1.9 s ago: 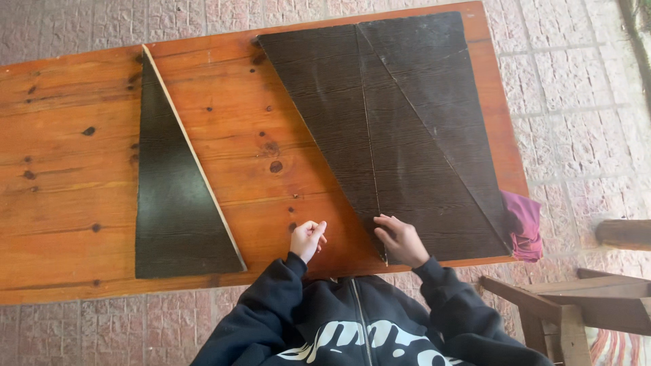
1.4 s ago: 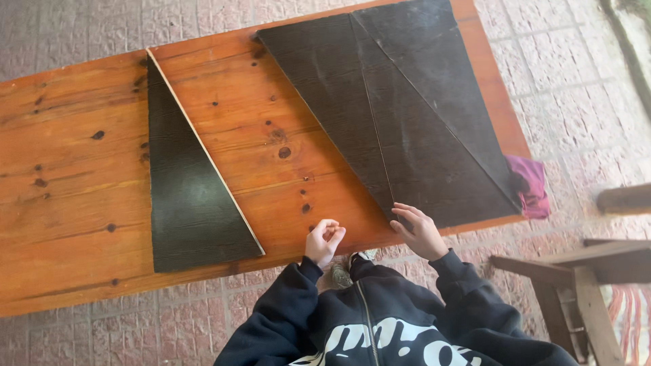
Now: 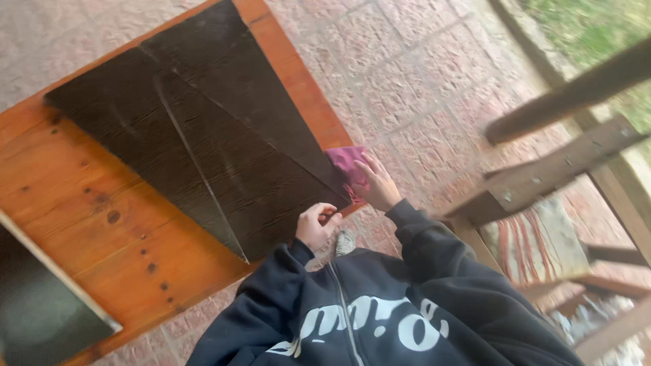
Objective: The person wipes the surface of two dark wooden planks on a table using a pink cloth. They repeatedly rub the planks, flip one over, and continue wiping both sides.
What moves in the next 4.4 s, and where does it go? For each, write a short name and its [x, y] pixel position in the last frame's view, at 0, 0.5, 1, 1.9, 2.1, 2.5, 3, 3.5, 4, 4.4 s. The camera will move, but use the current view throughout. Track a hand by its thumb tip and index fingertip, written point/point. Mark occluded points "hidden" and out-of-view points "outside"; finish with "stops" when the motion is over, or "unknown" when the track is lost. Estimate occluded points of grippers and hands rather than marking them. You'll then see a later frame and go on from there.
pink cloth: [349, 169] [348, 163] [300, 213] [245, 249] [257, 231] [252, 230] [234, 222] [237, 225] [234, 216] [230, 218]
left hand: [340, 214]/[335, 210] [316, 231]/[312, 230] [266, 268]/[265, 270] [221, 301]/[219, 301] [228, 284]/[221, 281] [232, 262]/[213, 252] [233, 257]/[203, 243] [225, 254]/[193, 234] [220, 246]/[196, 231] [223, 244]/[199, 228]
right hand: [355, 186]/[356, 161] [354, 175]/[349, 151] [308, 229]/[296, 214] [249, 269]/[236, 261] [261, 250]/[249, 239] [258, 248]/[242, 237] [243, 242]/[223, 230] [232, 241]/[215, 240] [226, 230]/[212, 230] [224, 235]/[208, 235]

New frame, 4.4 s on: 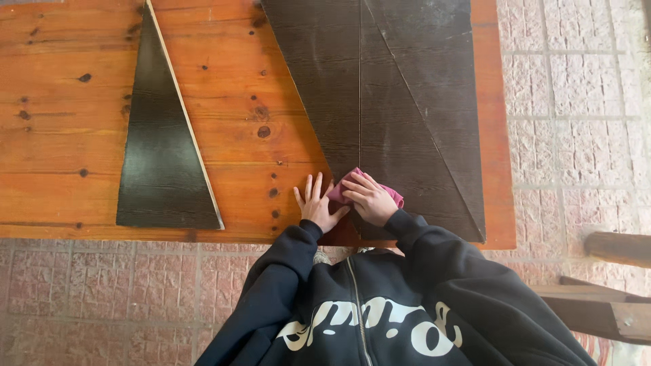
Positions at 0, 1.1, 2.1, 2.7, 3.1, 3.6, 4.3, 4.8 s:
pink cloth: [362, 189] [339, 172] [346, 139] [340, 114] [338, 135] [331, 130] [334, 150] [349, 152]
left hand: [351, 209]/[333, 182] [343, 207]/[330, 187] [326, 164]/[313, 146] [324, 158]/[312, 142] [324, 160]/[311, 145] [315, 153]/[312, 140] stops
right hand: [356, 202]/[343, 194] [328, 182]/[318, 175] [335, 144]/[331, 129] [331, 123]/[324, 108] [327, 147]/[317, 135] [322, 137]/[314, 124] [322, 158]/[316, 143] [337, 161]/[333, 145]

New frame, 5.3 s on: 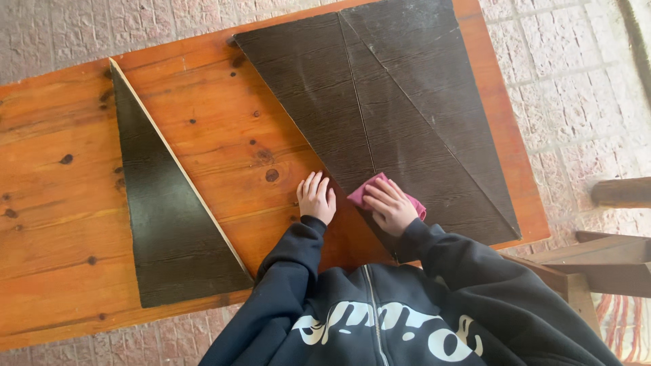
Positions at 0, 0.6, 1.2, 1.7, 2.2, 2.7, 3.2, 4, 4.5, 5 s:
pink cloth: [382, 196] [383, 218] [388, 222] [369, 211] [366, 184] [361, 163] [370, 149] [352, 132] [361, 135] [341, 134]
left hand: [331, 189]/[328, 178] [331, 189]/[328, 178] [331, 189]/[328, 178] [331, 190]/[327, 179] [332, 189]/[326, 179] [325, 182]/[319, 171] [327, 169]/[315, 154] [330, 172]/[314, 152] [328, 169]/[310, 149] [321, 152]/[299, 134]
right hand: [374, 210]/[363, 197] [375, 234]/[362, 223] [380, 240]/[367, 232] [361, 227]/[348, 219] [355, 196]/[347, 185] [351, 174]/[344, 162] [362, 158]/[354, 147] [343, 141]/[336, 128] [353, 146]/[345, 133] [332, 148]/[321, 139]

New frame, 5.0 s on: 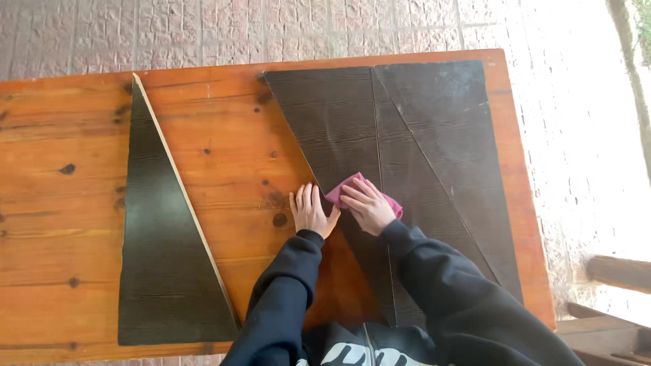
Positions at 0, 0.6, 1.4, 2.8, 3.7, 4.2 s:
pink cloth: [360, 195] [356, 186] [352, 186] [369, 152] [331, 155] [357, 144]
left hand: [336, 208]/[317, 186] [336, 207]/[316, 186] [324, 201]/[315, 185] [319, 182]/[308, 165] [321, 181]/[309, 163] [322, 176]/[310, 156]
right hand: [349, 207]/[339, 198] [347, 198]/[337, 185] [341, 195]/[334, 182] [357, 160]/[352, 145] [319, 165]/[310, 153] [346, 150]/[341, 136]

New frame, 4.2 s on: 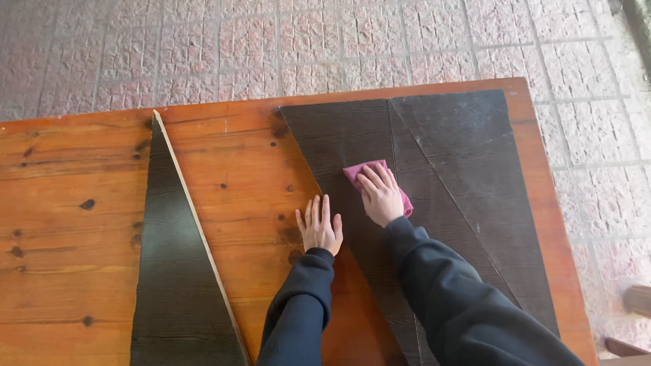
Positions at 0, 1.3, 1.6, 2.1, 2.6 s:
pink cloth: [374, 183] [360, 163] [342, 185] [331, 170] [365, 177]
right hand: [364, 189]/[358, 175] [347, 170]/[341, 154] [329, 194]/[322, 180] [319, 180]/[309, 167] [352, 180]/[348, 164]

